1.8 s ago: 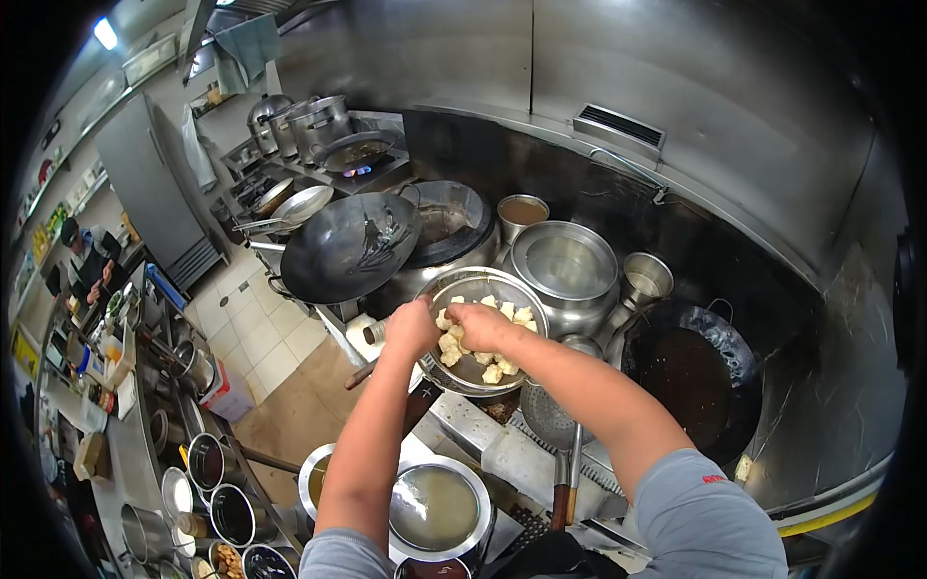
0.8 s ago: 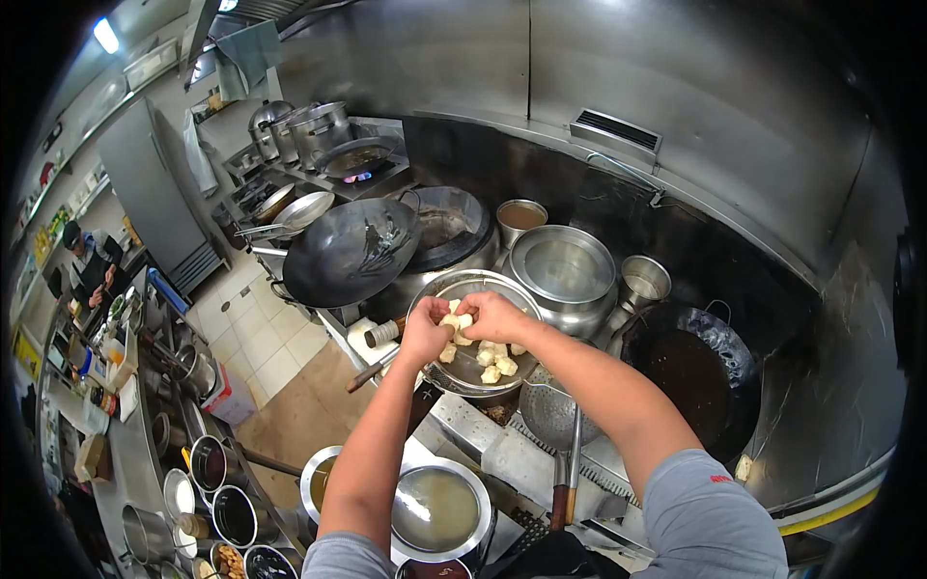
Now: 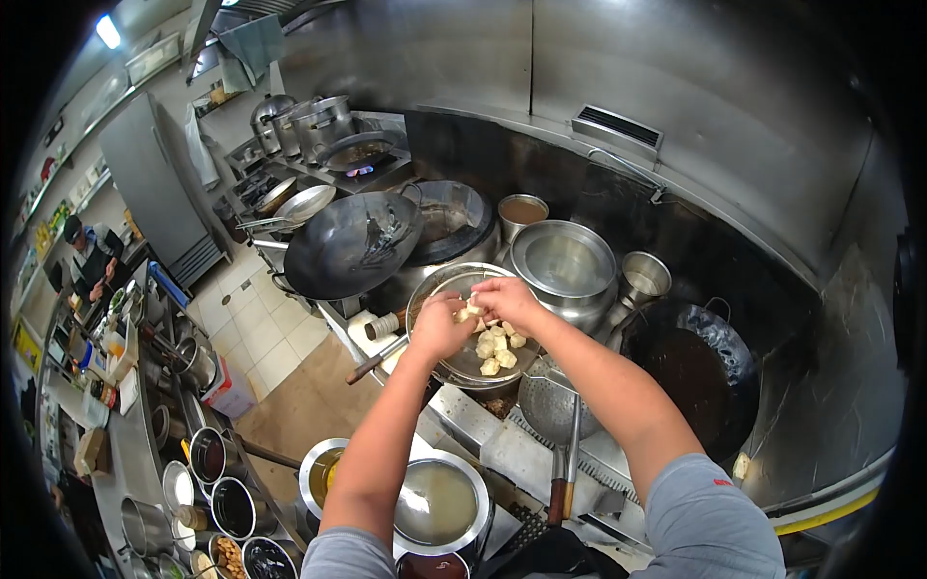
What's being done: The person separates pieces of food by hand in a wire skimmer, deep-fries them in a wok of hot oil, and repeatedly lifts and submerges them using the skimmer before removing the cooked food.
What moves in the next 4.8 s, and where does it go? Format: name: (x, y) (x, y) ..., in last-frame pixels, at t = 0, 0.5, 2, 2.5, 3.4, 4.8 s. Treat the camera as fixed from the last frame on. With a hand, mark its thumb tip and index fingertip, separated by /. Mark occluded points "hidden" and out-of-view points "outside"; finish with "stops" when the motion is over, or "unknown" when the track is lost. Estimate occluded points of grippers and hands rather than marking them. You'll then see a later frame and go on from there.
left hand: (475, 322)/(464, 306) (433, 319)/(430, 314) (477, 335)/(465, 332) (464, 323)/(457, 318) (479, 335)/(478, 318) (468, 301)/(438, 280)
right hand: (474, 300)/(474, 293) (502, 293)/(513, 281) (528, 340)/(530, 335) (490, 347)/(492, 341) (505, 338)/(499, 325) (498, 312)/(497, 308)

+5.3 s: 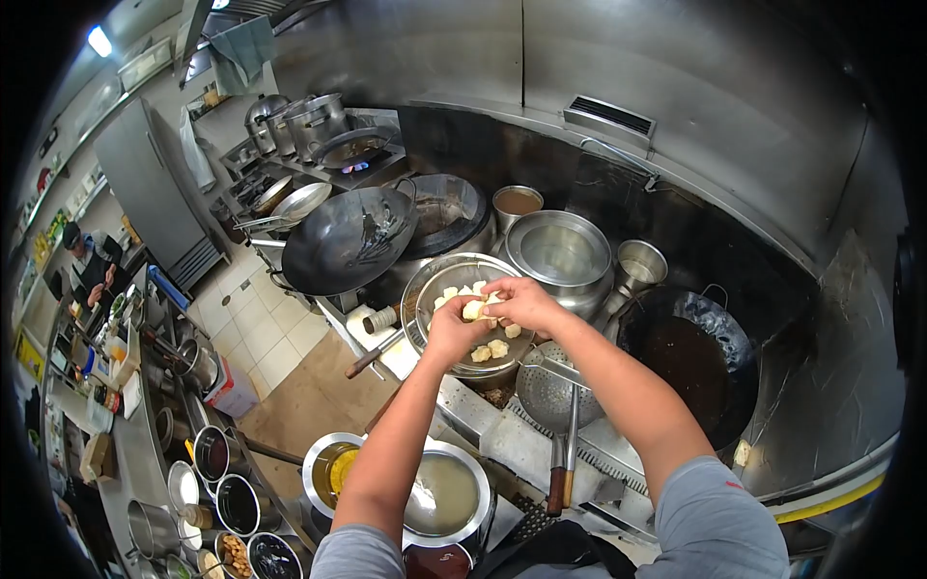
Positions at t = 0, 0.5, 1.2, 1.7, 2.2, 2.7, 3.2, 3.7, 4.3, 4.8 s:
left hand: (489, 320)/(479, 302) (484, 322)/(484, 305) (471, 302)/(471, 295) (457, 302)/(469, 310) (455, 303)/(462, 315) (448, 304)/(464, 308) (475, 309)/(487, 322) (459, 314)/(479, 320) (404, 338)/(372, 325) (451, 412)/(450, 413)
right hand: (488, 309)/(490, 294) (494, 307)/(490, 305) (478, 296)/(477, 298) (487, 308)/(479, 305) (476, 328)/(479, 312) (484, 328)/(499, 297) (493, 338)/(488, 311) (493, 341)/(484, 325) (603, 334)/(600, 315) (716, 493)/(717, 494)

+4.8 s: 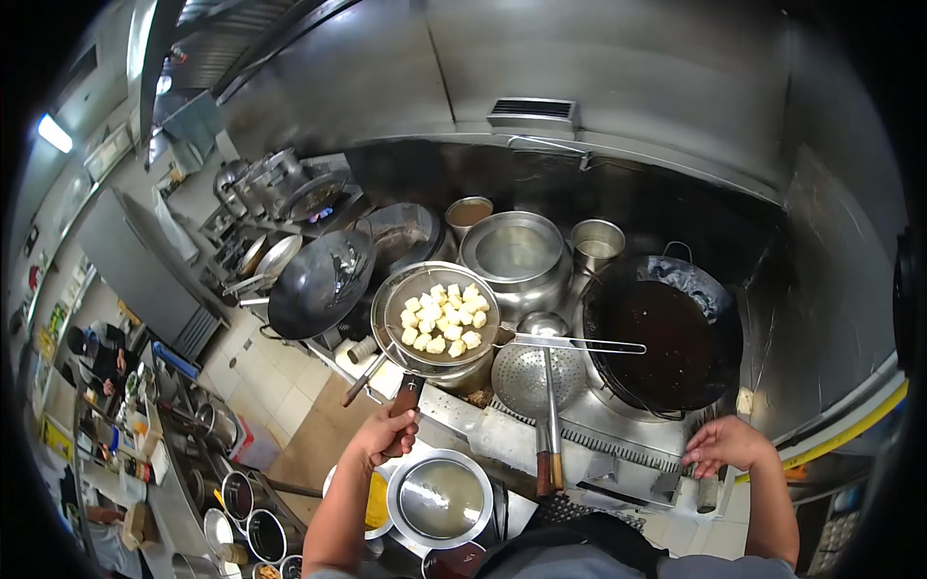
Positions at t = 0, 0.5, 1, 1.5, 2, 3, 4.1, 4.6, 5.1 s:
long-handled fine wire skimmer: (442, 316) (446, 326) (517, 314) (669, 331) (683, 357) (670, 339) stops
batch of pale food cubes: (443, 318) (448, 326) (515, 316) (668, 334) (667, 349) (667, 334) stops
left hand: (415, 413)/(417, 415) (418, 418)/(424, 421) (391, 423)/(379, 419) (429, 454)/(388, 442) (444, 529)/(404, 518) (487, 570)/(447, 560) outside outside outside
right hand: (693, 449)/(696, 451) (583, 347)/(591, 319) (637, 423)/(624, 431) (725, 419)/(725, 424) (722, 436)/(721, 440) (742, 439)/(726, 458) (637, 534)/(645, 520) (635, 536)/(646, 512) (589, 512)/(587, 510)

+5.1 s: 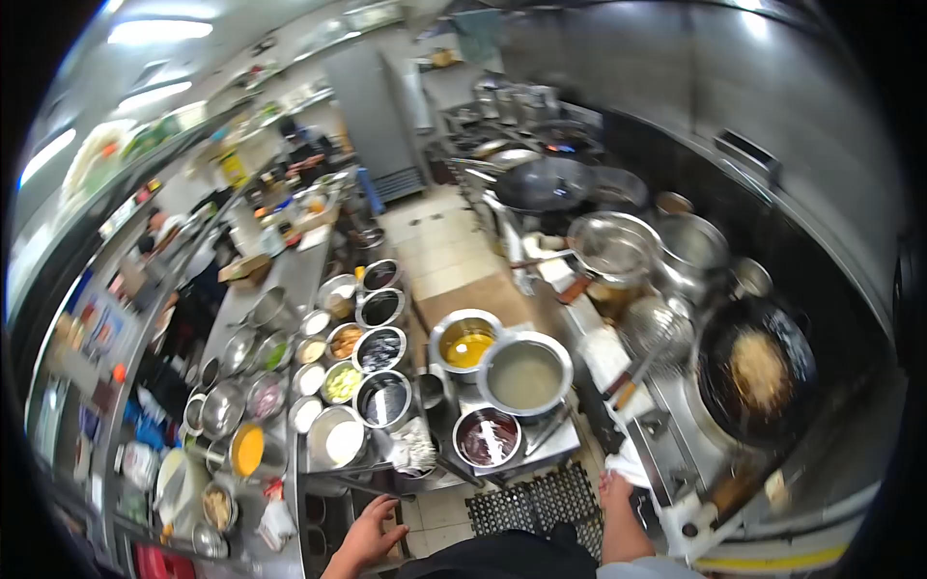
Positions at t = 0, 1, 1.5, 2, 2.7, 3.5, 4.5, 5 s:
white towel: (627, 465) (617, 470) (623, 476) (615, 476) (609, 476) (599, 478) (613, 484) (622, 472)
left hand: (407, 528)/(395, 502) (547, 500)/(544, 475) (593, 503)/(596, 496) (566, 512)/(565, 504) (565, 488)/(584, 518) (429, 536)/(433, 542) (434, 526)/(427, 534) (468, 526)/(459, 532)
right hand: (611, 470)/(611, 468) (592, 487)/(594, 485) (594, 504)/(592, 490) (585, 488)/(581, 485) (584, 471)/(566, 473) (564, 502)/(564, 488) (583, 506)/(588, 509) (734, 494)/(713, 495)

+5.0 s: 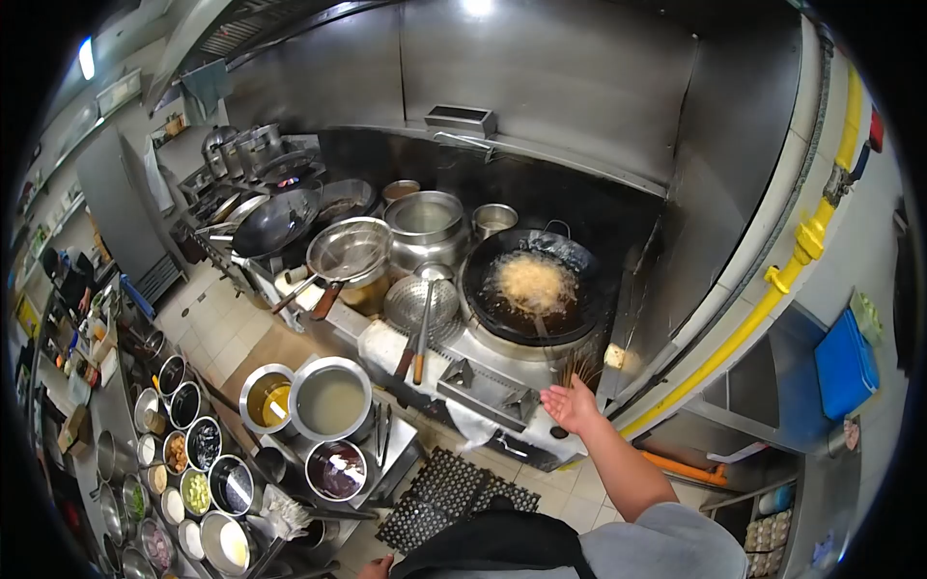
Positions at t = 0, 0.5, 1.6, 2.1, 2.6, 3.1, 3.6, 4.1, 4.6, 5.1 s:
long-handled fine wire skimmer: (533, 287) (546, 275) (544, 266) (545, 268) (544, 272) (544, 270) (546, 265) (550, 264) (571, 260) (570, 247)
batch of pale food cubes: (533, 284) (548, 271) (543, 257) (546, 256) (550, 258) (549, 253) (544, 245) (545, 239) (542, 230) (539, 226)
left hand: (388, 547)/(387, 557) (403, 521)/(403, 528) (385, 476)/(386, 486) unknown
right hand: (575, 378)/(556, 391) (560, 334)/(560, 334) (552, 332)/(551, 333) (556, 334)/(554, 335) (551, 337)/(551, 337) (545, 332)/(548, 334) (553, 330)/(559, 333) (558, 327)/(563, 329) (576, 329)/(581, 329) (586, 327)/(586, 327)

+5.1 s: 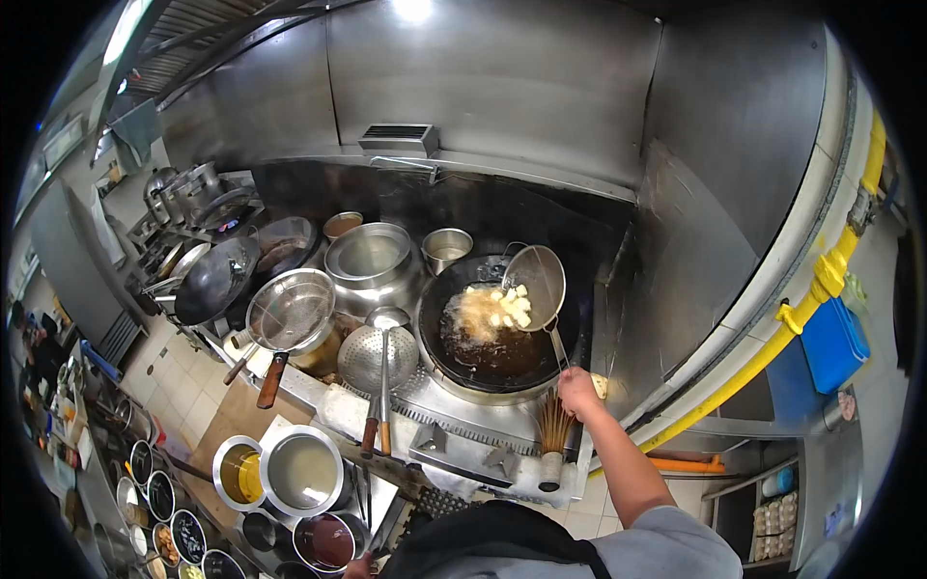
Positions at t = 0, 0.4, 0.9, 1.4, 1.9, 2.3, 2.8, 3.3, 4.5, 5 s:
long-handled fine wire skimmer: (533, 288) (552, 283) (566, 265) (531, 325) (479, 314) (486, 312) (512, 333) (493, 319) (479, 319) (506, 317)
right hand: (561, 380)/(561, 379) (590, 370)/(593, 365) (604, 375)/(606, 369) (603, 417)/(601, 412) (538, 384)/(536, 385) (562, 394)/(559, 391) (599, 419)/(593, 413) (544, 407)/(545, 405) (546, 421)/(543, 412) (568, 410)/(562, 406)

